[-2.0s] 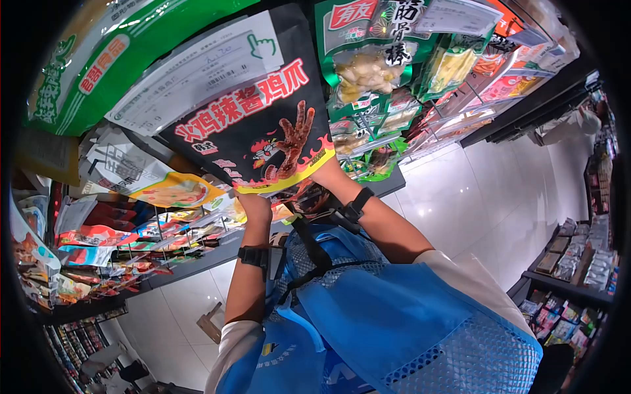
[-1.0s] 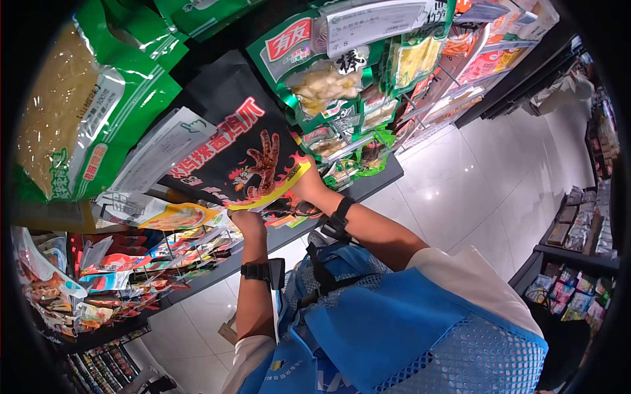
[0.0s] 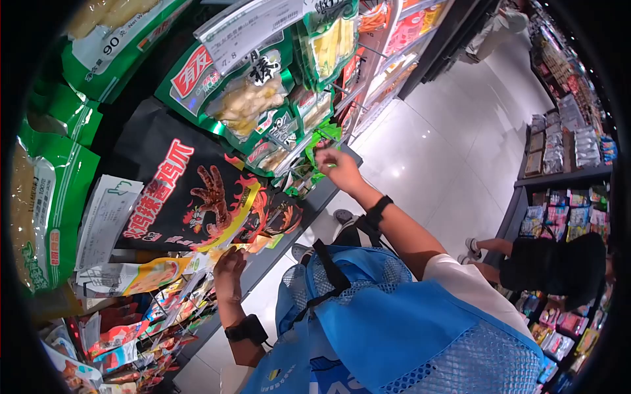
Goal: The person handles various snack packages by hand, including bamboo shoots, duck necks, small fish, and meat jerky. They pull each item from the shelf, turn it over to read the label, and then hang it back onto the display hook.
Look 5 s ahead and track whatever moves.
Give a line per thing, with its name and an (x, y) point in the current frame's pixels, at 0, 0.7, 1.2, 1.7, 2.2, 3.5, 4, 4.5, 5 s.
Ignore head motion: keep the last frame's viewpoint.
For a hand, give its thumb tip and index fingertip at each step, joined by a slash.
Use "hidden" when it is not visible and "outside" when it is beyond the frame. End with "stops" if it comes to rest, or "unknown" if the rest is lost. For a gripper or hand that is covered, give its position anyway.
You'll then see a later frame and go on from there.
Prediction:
green pickled chicken feet pack: (276, 146) (306, 166) (341, 222) (359, 249) (364, 240) (288, 166) (283, 166) (284, 155) (274, 148)
left hand: (233, 255)/(236, 247) (288, 268)/(290, 263) (329, 229)/(335, 218) (356, 257)/(350, 240) (351, 255)/(349, 246) (283, 183)/(282, 189) (279, 181)/(275, 181) (277, 174)/(274, 179) (292, 192)/(285, 187)
right hand: (322, 164)/(321, 160) (326, 154)/(330, 156) (357, 210)/(357, 186) (379, 244)/(374, 218) (390, 235)/(386, 222) (285, 136)/(287, 136) (279, 135)/(279, 134) (309, 133)/(308, 134) (325, 113)/(325, 94)

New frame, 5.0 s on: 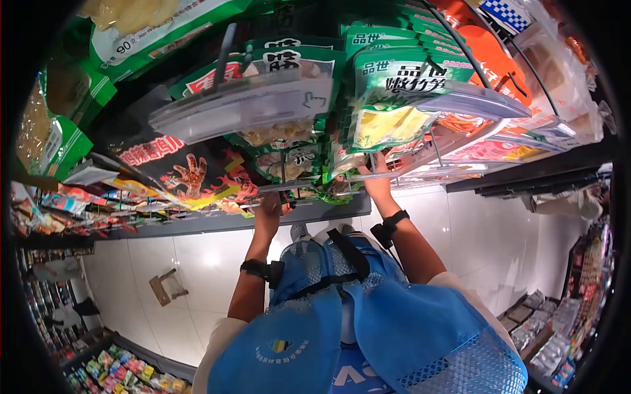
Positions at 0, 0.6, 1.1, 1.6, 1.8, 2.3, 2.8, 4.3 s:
green and white bamboo shoot pack: (347, 161) (356, 178) (366, 225) (377, 243) (394, 262) (415, 248) (373, 209) (358, 180)
left hand: (278, 202)/(277, 193) (306, 268)/(309, 264) (348, 240)/(350, 231) (353, 262)/(352, 255) (371, 288)/(372, 281) (407, 280)/(407, 274) (358, 230)/(357, 223) (343, 190)/(344, 183)
right hand: (357, 164)/(372, 147) (370, 184)/(369, 172) (388, 224)/(383, 210) (401, 241)/(398, 229) (433, 252)/(424, 240) (443, 222)/(431, 215) (399, 198)/(394, 194) (376, 159)/(376, 155)

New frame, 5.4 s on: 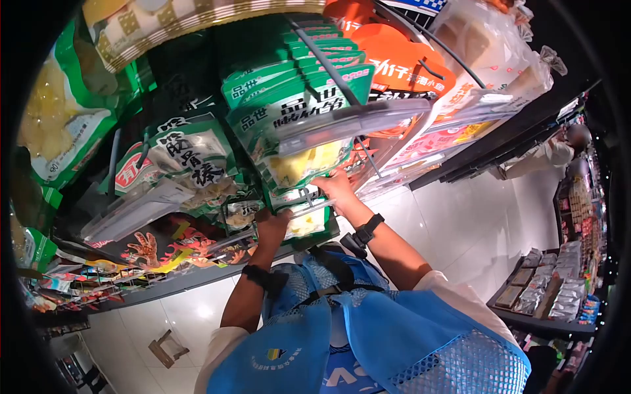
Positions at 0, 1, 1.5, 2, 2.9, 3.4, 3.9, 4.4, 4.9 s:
green and white bamboo shoot pack: (304, 209) (293, 186) (293, 186) (293, 186) (293, 186) hidden hidden hidden hidden
left hand: (289, 211)/(283, 206) (257, 348)/(260, 342) (255, 358)/(255, 354) (214, 354)/(216, 351) outside (131, 342)/(134, 345) (146, 359)/(150, 364) (134, 332)/(139, 337) (132, 328)/(135, 331)
right hand: (310, 180)/(309, 175) (329, 211)/(327, 207) (380, 293)/(379, 297) (324, 345)/(325, 346) (224, 320)/(224, 319) (118, 329)/(117, 324) (93, 292)/(88, 283) (93, 281)/(94, 270) (115, 297)/(119, 294)

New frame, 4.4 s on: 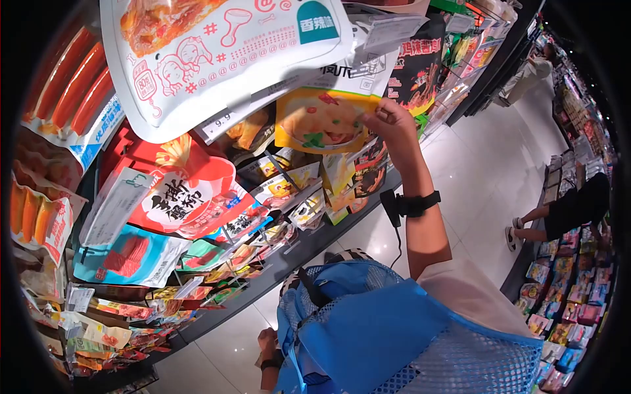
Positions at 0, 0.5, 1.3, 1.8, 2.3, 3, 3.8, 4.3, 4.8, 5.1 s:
red crab stick pouch: (173, 192) (173, 192) (189, 200) (210, 266) (323, 321) (236, 267) (182, 219) (189, 210) (178, 196) (178, 196)
left hand: (268, 327)/(277, 332) (265, 323)/(269, 326) (273, 350)/(271, 343) (253, 339)/(256, 337) (300, 318)/(300, 306) (265, 316)/(262, 301) (210, 278)/(204, 260) (203, 258)/(204, 246) (210, 300)/(215, 293) (236, 315)/(242, 307)
right hand: (364, 117)/(363, 105) (391, 139)/(394, 134) (234, 196)/(224, 196) (264, 258)/(258, 250) (362, 329)/(358, 325) (288, 300)/(287, 254) (236, 238)/(228, 218) (230, 223)/(230, 211) (359, 77)/(366, 44) (325, 51)/(354, 9)

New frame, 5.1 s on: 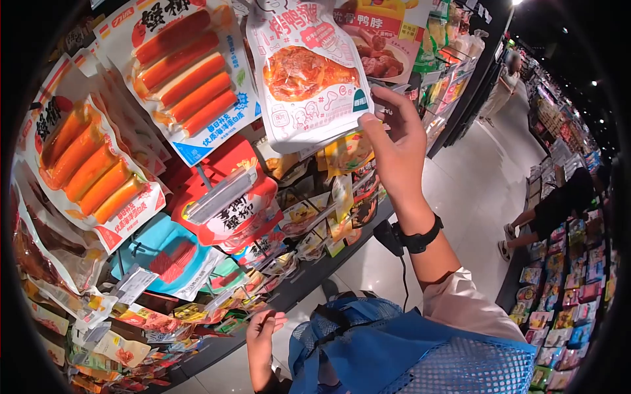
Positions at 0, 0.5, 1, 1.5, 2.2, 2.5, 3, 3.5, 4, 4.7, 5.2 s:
duck neck pouch with yellow cat: (380, 34) (380, 34) (396, 36) (463, 49) (412, 167) (430, 179) (464, 185) (470, 186) (471, 187) (475, 193) (477, 192)
left hand: (270, 318)/(274, 311) (291, 311)/(294, 310) (345, 258)/(345, 255) (328, 259)/(329, 255) (407, 238)/(399, 213) (421, 212)/(410, 199) (456, 203)/(441, 196) (471, 216)/(460, 209) (471, 213)/(461, 206) (471, 213)/(460, 211) (476, 213)/(464, 211)
right hand: (365, 118)/(376, 94) (415, 85)/(414, 72) (416, 64)/(416, 65) (468, 71)/(462, 66) (446, 192)/(440, 195) (460, 203)/(455, 206) (472, 206)/(465, 207) (476, 208)/(467, 203) (475, 205)/(467, 202) (478, 208)/(468, 207) (481, 209)/(472, 207)

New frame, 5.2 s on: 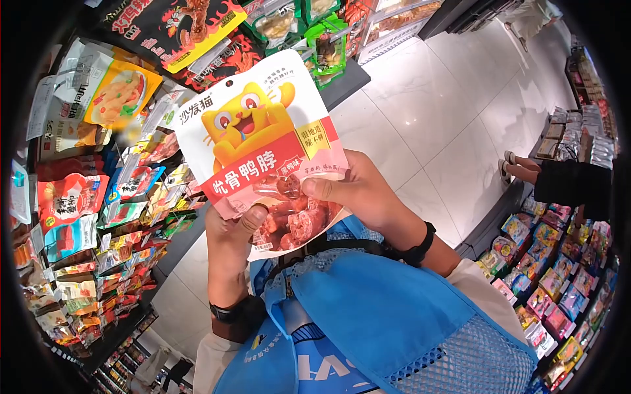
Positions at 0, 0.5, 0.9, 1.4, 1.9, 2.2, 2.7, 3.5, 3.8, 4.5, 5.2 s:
duck neck pouch with yellow cat: (264, 156) (164, 103) hidden hidden hidden hidden hidden hidden hidden hidden hidden
left hand: (264, 205)/(261, 181) (163, 182)/(152, 155) unknown
right hand: (308, 185)/(296, 170) (316, 139)/(306, 124) (310, 93)/(303, 83) (287, 59)/(279, 57) (288, 70)/(275, 68) (281, 92)/(268, 90) (297, 148)/(286, 144) (304, 157)/(294, 153) (354, 128)/(345, 123) (466, 38)/(461, 34) outside

